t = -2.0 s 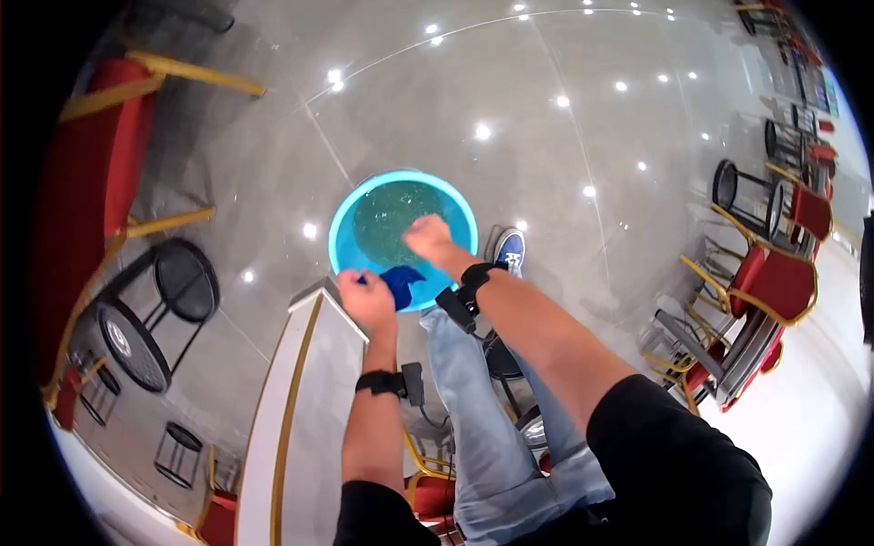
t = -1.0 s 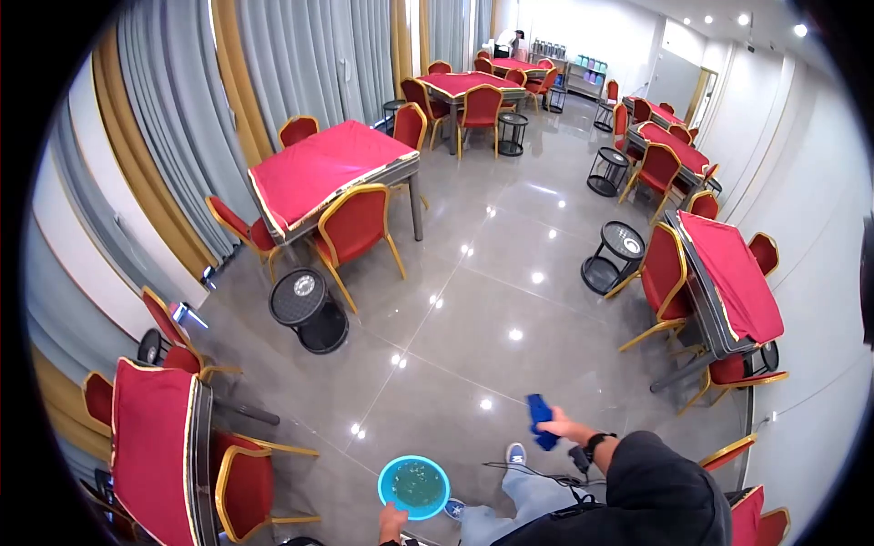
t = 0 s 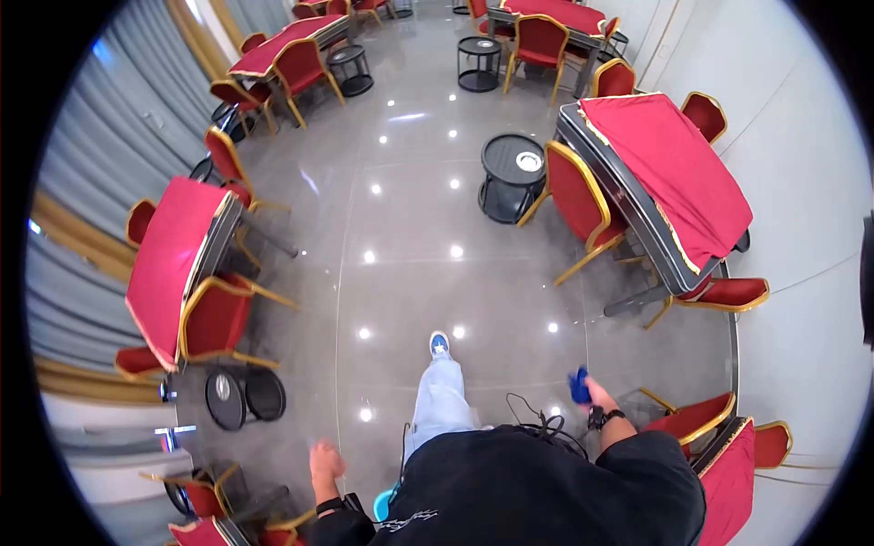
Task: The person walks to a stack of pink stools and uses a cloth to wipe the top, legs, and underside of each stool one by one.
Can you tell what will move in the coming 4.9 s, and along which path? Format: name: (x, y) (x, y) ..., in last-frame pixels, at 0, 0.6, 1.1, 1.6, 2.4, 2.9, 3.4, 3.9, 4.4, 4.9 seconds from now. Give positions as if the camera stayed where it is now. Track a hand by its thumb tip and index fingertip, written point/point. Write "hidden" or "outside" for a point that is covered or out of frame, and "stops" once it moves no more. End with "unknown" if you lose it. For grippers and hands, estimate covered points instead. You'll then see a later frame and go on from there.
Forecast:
blue cloth: (579, 388) (542, 238) (394, 37) (393, 17) outside outside outside outside outside outside
left hand: (348, 453)/(342, 442) (423, 146)/(427, 137) (404, 40)/(395, 30) (393, 17)/(391, 15) (371, 40)/(366, 45) outside outside outside outside outside
right hand: (584, 380)/(577, 379) (535, 227)/(539, 231) (396, 32)/(394, 41) outside/(458, 0) outside outside outside outside outside outside

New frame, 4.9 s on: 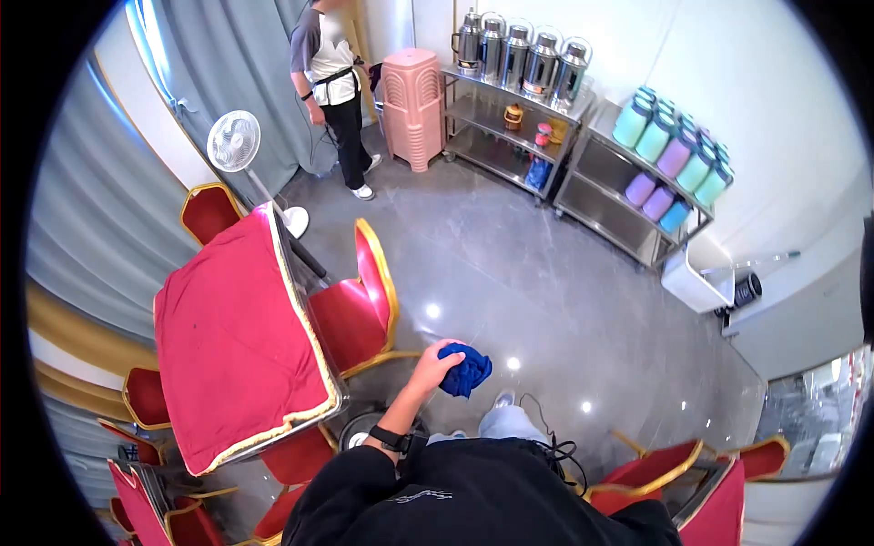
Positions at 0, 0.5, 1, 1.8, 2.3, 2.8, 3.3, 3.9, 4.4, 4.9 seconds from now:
blue cloth: (464, 370) (449, 216) (426, 154) (464, 45) (452, 98) (451, 98) (437, 99) (435, 102) (441, 99) (476, 73)
left hand: (462, 354)/(462, 346) (442, 202)/(440, 201) (424, 148)/(420, 148) (467, 53)/(451, 35) (450, 86)/(437, 81) (448, 85)/(435, 85) (433, 89)/(424, 89) (431, 92)/(418, 93) (437, 90)/(426, 90) (474, 74)/(470, 69)
right hand: (575, 483)/(573, 486) (579, 236)/(575, 235) (546, 194)/(542, 200) (549, 185)/(547, 190) (545, 185)/(543, 190) (543, 182)/(541, 186) (542, 181)/(540, 183) (534, 168)/(533, 169) (547, 161)/(545, 163) (558, 118)/(556, 121)

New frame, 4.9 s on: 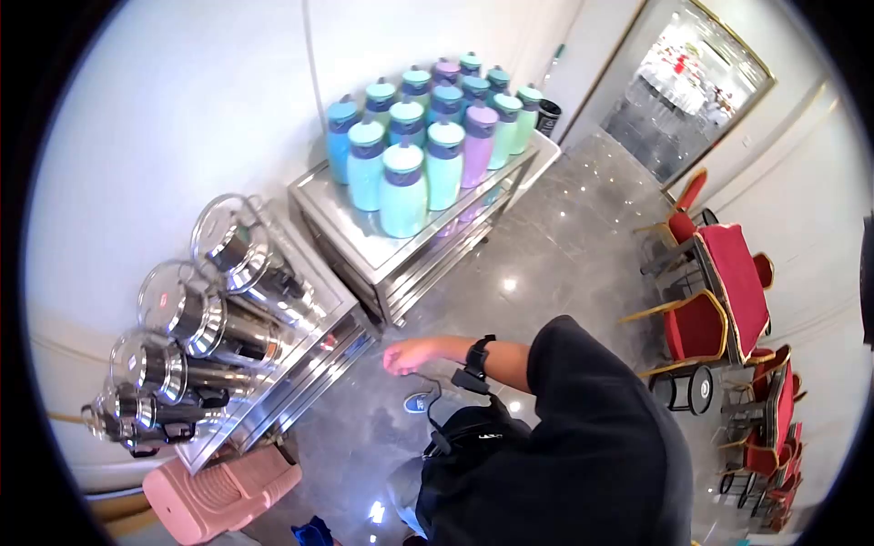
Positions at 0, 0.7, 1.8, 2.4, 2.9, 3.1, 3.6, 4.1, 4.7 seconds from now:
blue cloth: (313, 532) outside (183, 544) outside hidden hidden outside outside (350, 528)
pink plastic stool: (184, 502) (184, 502) (190, 510) (154, 522) hidden hidden outside outside (399, 540)
pink plastic stool: hidden hidden hidden outside hidden hidden hidden (361, 518) (418, 498)
left hand: (325, 541)/(304, 541) outside (174, 530)/(178, 528) (145, 540)/(148, 533) unknown
right hand: (391, 371)/(385, 369) (205, 532)/(205, 529) (196, 488)/(205, 486) (159, 511)/(162, 512) outside unknown

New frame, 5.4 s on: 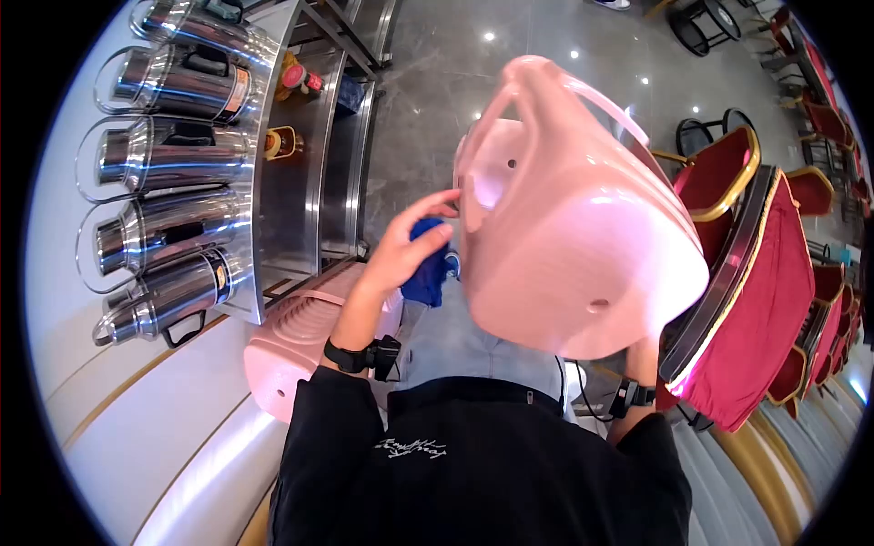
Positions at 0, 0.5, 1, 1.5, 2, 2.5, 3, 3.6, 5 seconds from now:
blue cloth: (426, 262) (362, 370) (360, 410) (357, 401) (356, 409) (340, 440) (316, 430) (261, 505) (522, 327)
pink plastic stool: (580, 253) (593, 369) (530, 306) (515, 261) (507, 205) (504, 195) stops
pink plastic stool: (284, 377) (284, 377) (284, 377) (284, 377) (284, 377) (284, 377) (293, 378) (223, 468) (610, 313)
left hand: (450, 231)/(457, 195) (347, 340)/(354, 334) (349, 384)/(356, 379) (356, 380)/(360, 379) (360, 397)/(360, 387) (322, 429)/(327, 424) (294, 418)/(296, 409) (249, 506)/(244, 483) (545, 311)/(536, 301)
right hand: (663, 284)/(648, 264) (629, 399)/(623, 383) (569, 327)/(560, 314) (538, 292)/(531, 279) (521, 241)/(513, 241) (342, 353)/(344, 348) (309, 314)/(315, 318) (206, 407)/(216, 410) (638, 329)/(635, 323)

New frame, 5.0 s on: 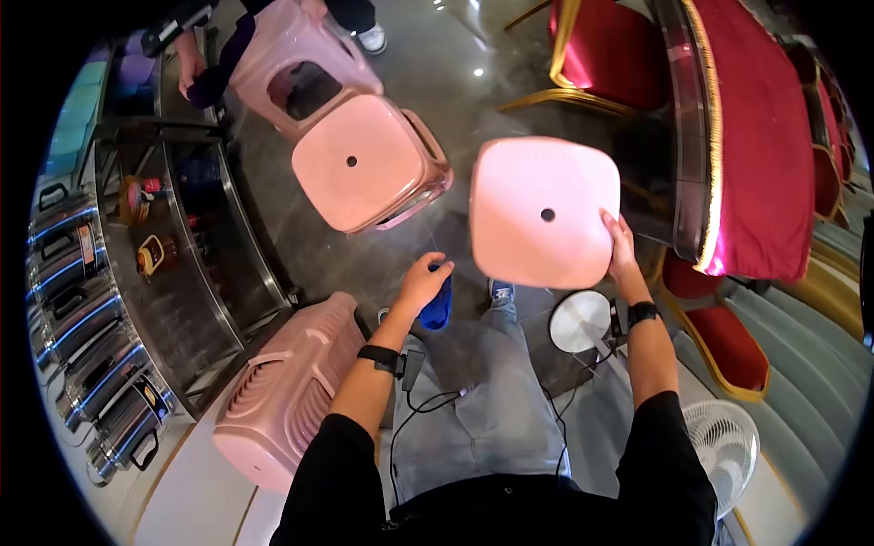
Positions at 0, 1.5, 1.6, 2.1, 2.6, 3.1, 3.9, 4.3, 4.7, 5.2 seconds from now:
blue cloth: (436, 299) (324, 490) (320, 492) (306, 542) outside (358, 421) (374, 357) (414, 330) (407, 293) (426, 305)
pink plastic stool: (545, 213) (500, 175) stops
pink plastic stool: (259, 448) (260, 455) (262, 454) (241, 508) hidden (423, 372) (428, 313) (423, 308) (423, 308) (434, 303)
left hand: (451, 262)/(441, 256) (295, 488)/(301, 475) (292, 490)/(299, 478) (291, 536)/(289, 525) outside (355, 389)/(371, 385) (387, 338)/(384, 337) (408, 338)/(402, 316) (405, 323)/(388, 294) (418, 323)/(387, 280)
right hand: (605, 213)/(599, 207) (236, 399)/(243, 399) (239, 402)/(246, 402) (192, 450)/(208, 452) unknown

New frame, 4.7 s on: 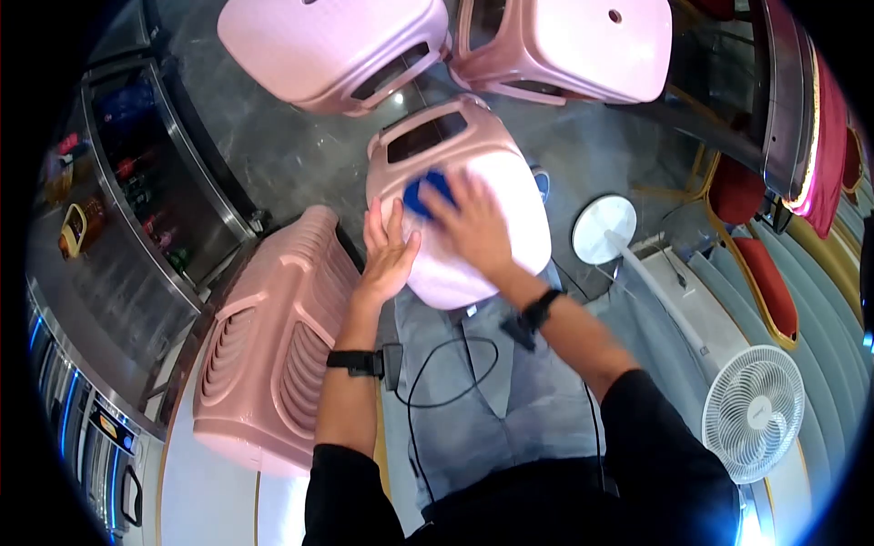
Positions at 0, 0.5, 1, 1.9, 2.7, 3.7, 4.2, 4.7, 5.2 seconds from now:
blue cloth: (429, 194) (464, 212) (495, 137) (518, 153) (495, 220) (540, 204) (505, 196) (527, 221) (548, 221)
pink plastic stool: (462, 221) (475, 208) (474, 206) (446, 261) (471, 284) (473, 278) (466, 279) (459, 282) (458, 284)
left hand: (422, 241)/(393, 199) (443, 240)/(393, 177) (460, 254)/(394, 195) (489, 304)/(470, 315) (547, 342)/(529, 343) (551, 328)/(533, 338) (548, 330)/(530, 338) (537, 327)/(520, 339) (530, 321)/(515, 334)
right hand: (440, 225)/(427, 192) (458, 240)/(447, 201) (490, 133)/(481, 130) (527, 156)/(536, 142) (507, 201)/(502, 179) (562, 191)/(560, 172) (509, 211)/(513, 179) (533, 212)/(521, 187) (572, 212)/(567, 194)

